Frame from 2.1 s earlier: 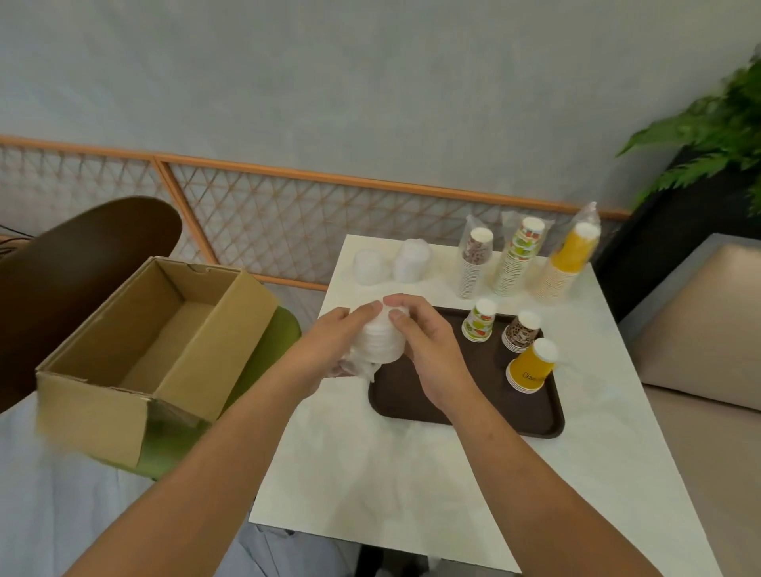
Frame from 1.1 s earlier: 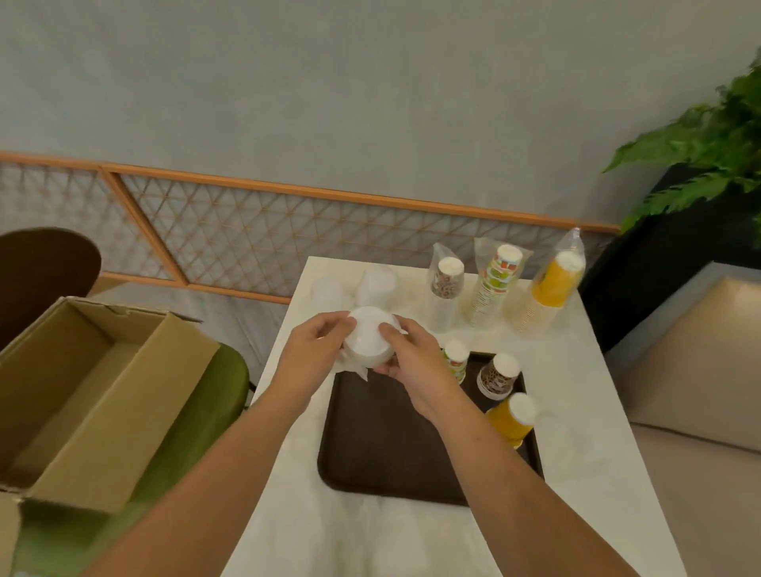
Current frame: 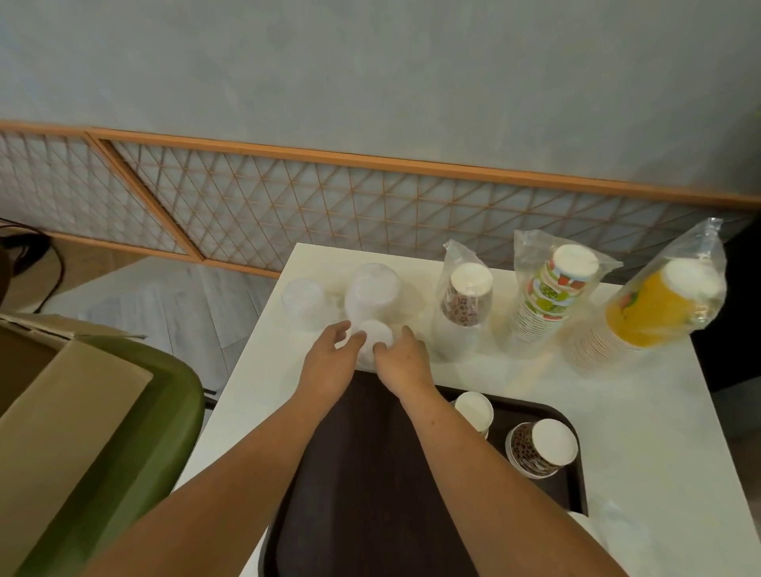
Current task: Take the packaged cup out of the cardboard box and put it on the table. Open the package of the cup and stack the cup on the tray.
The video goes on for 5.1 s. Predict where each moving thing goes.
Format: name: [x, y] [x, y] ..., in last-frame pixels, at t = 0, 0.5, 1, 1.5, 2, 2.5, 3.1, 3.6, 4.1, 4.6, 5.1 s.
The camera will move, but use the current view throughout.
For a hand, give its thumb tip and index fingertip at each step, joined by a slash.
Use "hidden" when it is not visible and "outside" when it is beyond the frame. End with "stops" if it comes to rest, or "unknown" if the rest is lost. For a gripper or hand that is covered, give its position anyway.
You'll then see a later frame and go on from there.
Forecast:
stack of leopard-print paper cups: [461, 309] [461, 309] [462, 301] [450, 300] [470, 291] outside outside outside outside outside outside
clear plastic cup sleeve: [461, 300] [461, 300] [460, 290] [450, 290] [470, 277] outside outside outside outside [663, 543] [694, 471]
left hand: [361, 330]/[351, 318] [401, 290]/[393, 277] [439, 283]/[439, 283] [433, 289]/[451, 298] [429, 262]/[457, 273] outside/[323, 498] outside outside [694, 548]/outside outside/[731, 549] outside
right hand: [380, 342]/[398, 327] [481, 336]/[507, 308] [455, 322]/[502, 285] [438, 321]/[471, 280] [438, 317]/[482, 269] outside unknown

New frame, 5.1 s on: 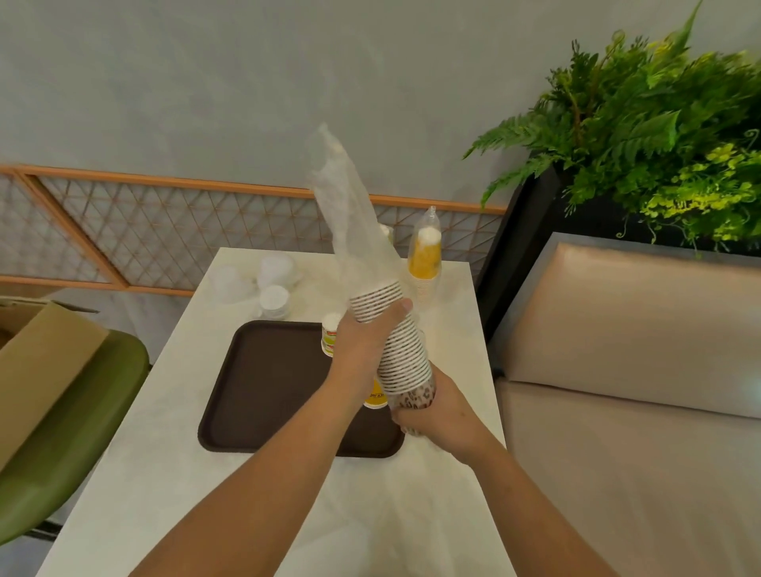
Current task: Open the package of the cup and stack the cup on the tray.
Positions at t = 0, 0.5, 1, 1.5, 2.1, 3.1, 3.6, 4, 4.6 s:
stack of leopard-print paper cups: [398, 355] [393, 345] [407, 320] [408, 309] [408, 319] [385, 358] [377, 364] [385, 365] [316, 356]
clear plastic cup sleeve: [373, 280] [376, 283] [402, 290] [409, 313] [425, 355] [389, 389] [385, 394] [394, 392] [326, 377]
small bunch of leopard-print cups: hidden hidden hidden hidden hidden [413, 277] [460, 295] [437, 294] [400, 301]
left hand: [411, 302]/[393, 296] [374, 272]/[340, 251] [441, 352]/[414, 318] [445, 325]/[420, 304] [442, 319]/[400, 287] [414, 355]/[375, 280] [405, 348]/[356, 282] [414, 341]/[356, 282] [338, 331]/[292, 296]
right hand: [392, 416]/[394, 380] [387, 411]/[391, 375] [390, 386]/[392, 343] [402, 384]/[398, 348] [390, 387]/[397, 357] [421, 264]/[411, 264] [473, 260]/[472, 272] [445, 291]/[437, 269] [391, 309]/[417, 279]

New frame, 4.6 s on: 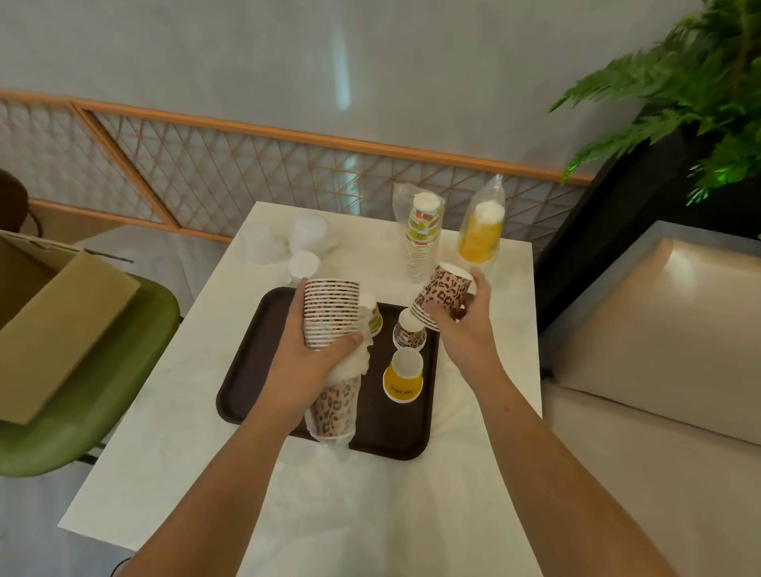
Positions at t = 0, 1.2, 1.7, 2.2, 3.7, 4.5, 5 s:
stack of leopard-print paper cups: [333, 357] [358, 355] [366, 372] [366, 392] [343, 346] [357, 341] [361, 354]
clear plastic cup sleeve: [342, 383] [364, 382] [371, 403] [375, 413] [353, 358] [365, 352] [369, 369]
small bunch of leopard-print cups: [442, 296] [413, 325] [413, 325] [413, 325] [413, 325] hidden hidden
small bunch of leopard-print cups: hidden hidden [378, 305] [402, 288] [417, 286] [419, 312] [416, 320]
left hand: [362, 331]/[313, 280] [386, 341]/[341, 282] [397, 355]/[356, 294] [402, 376]/[365, 312] [364, 316]/[329, 281] [377, 311]/[345, 279] [389, 323]/[352, 277]
right hand: [430, 304]/[467, 269] [396, 283]/[391, 265] [379, 302]/[373, 299] [422, 261]/[418, 256] [403, 309]/[430, 262] [417, 330]/[425, 298] [422, 281]/[415, 270]

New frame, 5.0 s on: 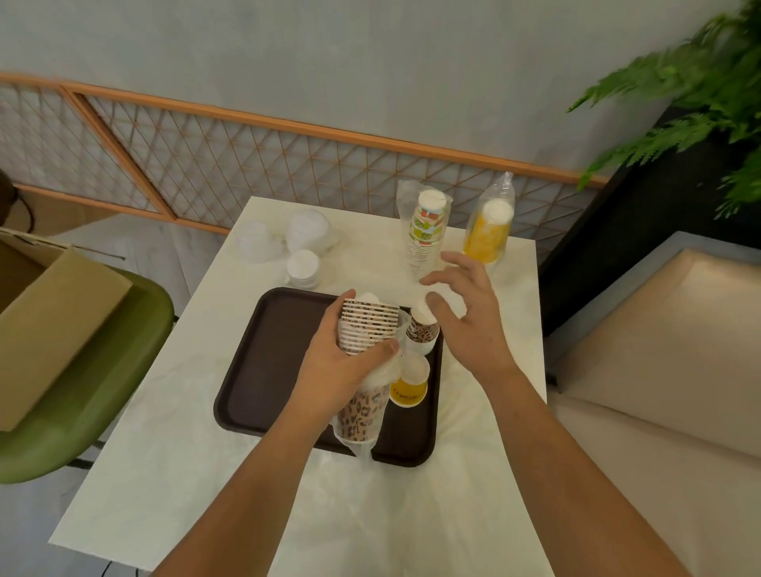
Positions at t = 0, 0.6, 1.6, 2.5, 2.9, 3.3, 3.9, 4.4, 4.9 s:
stack of leopard-print paper cups: [364, 371] [376, 412] [381, 417] [360, 390] [336, 378] [344, 369] [406, 398] [440, 434] [408, 455]
clear plastic cup sleeve: [372, 388] [385, 433] [391, 431] [371, 400] [346, 381] [352, 372] [416, 395] [458, 473] [434, 516]
small bunch of leopard-print cups: hidden [394, 336] [435, 342] [433, 283] [431, 294] [424, 318] stops
left hand: [395, 340]/[355, 288] [423, 387]/[397, 353] [431, 383]/[390, 305] [402, 366]/[380, 291] [365, 349]/[336, 301] [373, 336]/[346, 295] [421, 322]/[417, 326] [483, 419]/[463, 399] [439, 428]/[408, 392]
right hand: [430, 295]/[423, 282] [408, 327]/[403, 337] [463, 326]/[442, 291] [430, 318]/[433, 267] [409, 311]/[443, 276] [413, 339]/[436, 297] [447, 390]/[462, 334] [500, 437]/[485, 432] [501, 432]/[492, 396]

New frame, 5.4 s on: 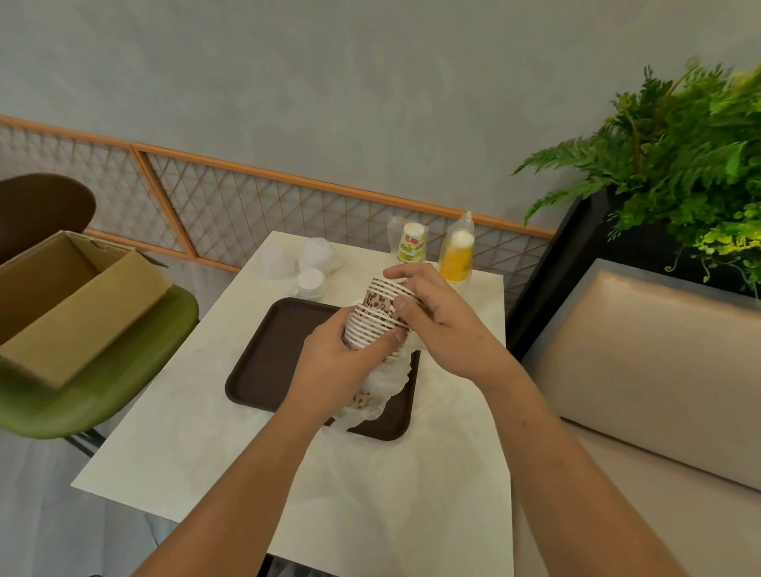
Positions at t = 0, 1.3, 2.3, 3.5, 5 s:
stack of leopard-print paper cups: [371, 351] [332, 304] [374, 308] [376, 353] [339, 302]
clear plastic cup sleeve: [379, 383] [340, 318] [378, 331] [382, 386] [337, 329]
small bunch of leopard-print cups: [388, 300] [407, 280] [403, 276] hidden hidden
small bunch of leopard-print cups: hidden hidden hidden [423, 301] [404, 296]
left hand: [399, 329]/[385, 317] [346, 281]/[339, 284] [385, 279]/[387, 289] [403, 339]/[391, 322] [357, 296]/[350, 287]
right hand: [397, 298]/[389, 308] [392, 291]/[420, 266] [402, 300]/[403, 286] [450, 279]/[436, 273] [397, 295]/[412, 279]

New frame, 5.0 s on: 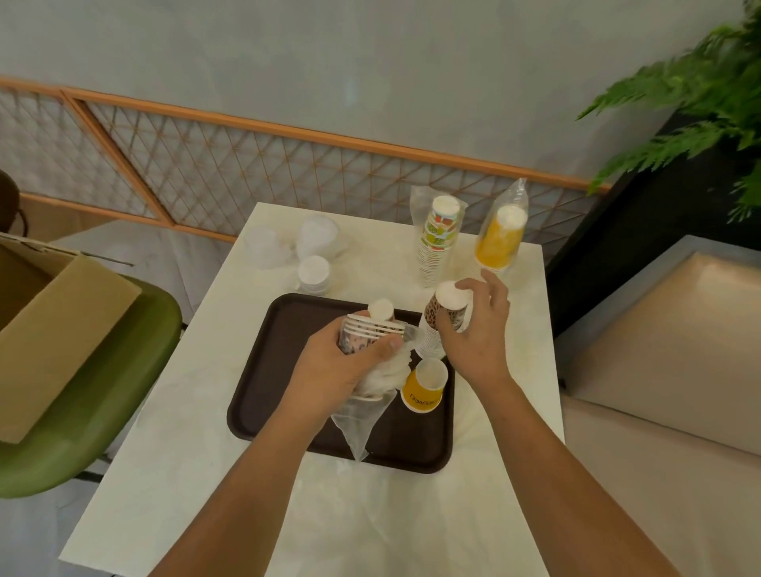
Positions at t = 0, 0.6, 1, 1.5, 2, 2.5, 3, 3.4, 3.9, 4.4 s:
stack of leopard-print paper cups: [371, 347] [428, 325] [451, 315] [479, 264] [450, 304] stops
clear plastic cup sleeve: [372, 387] [403, 403] [399, 391] [392, 373] [394, 368] [441, 409] [495, 431] [469, 479] [351, 524] [376, 511]
left hand: [398, 339]/[381, 319] [445, 368]/[421, 335] [413, 328]/[402, 310] [397, 317]/[387, 300] [401, 318]/[389, 302] [493, 359]/[448, 300] [441, 397]/[439, 400] [422, 443]/[394, 429] [230, 481]/[244, 511] [162, 449]/[183, 445]
right hand: [438, 310]/[457, 286] [451, 320]/[449, 325] [459, 342]/[482, 279] [457, 284]/[497, 238] [434, 322]/[464, 285] [453, 417]/[446, 357] [541, 462]/[525, 410] [521, 502]/[514, 445] [482, 478]/[456, 498] [610, 508]/[576, 522]

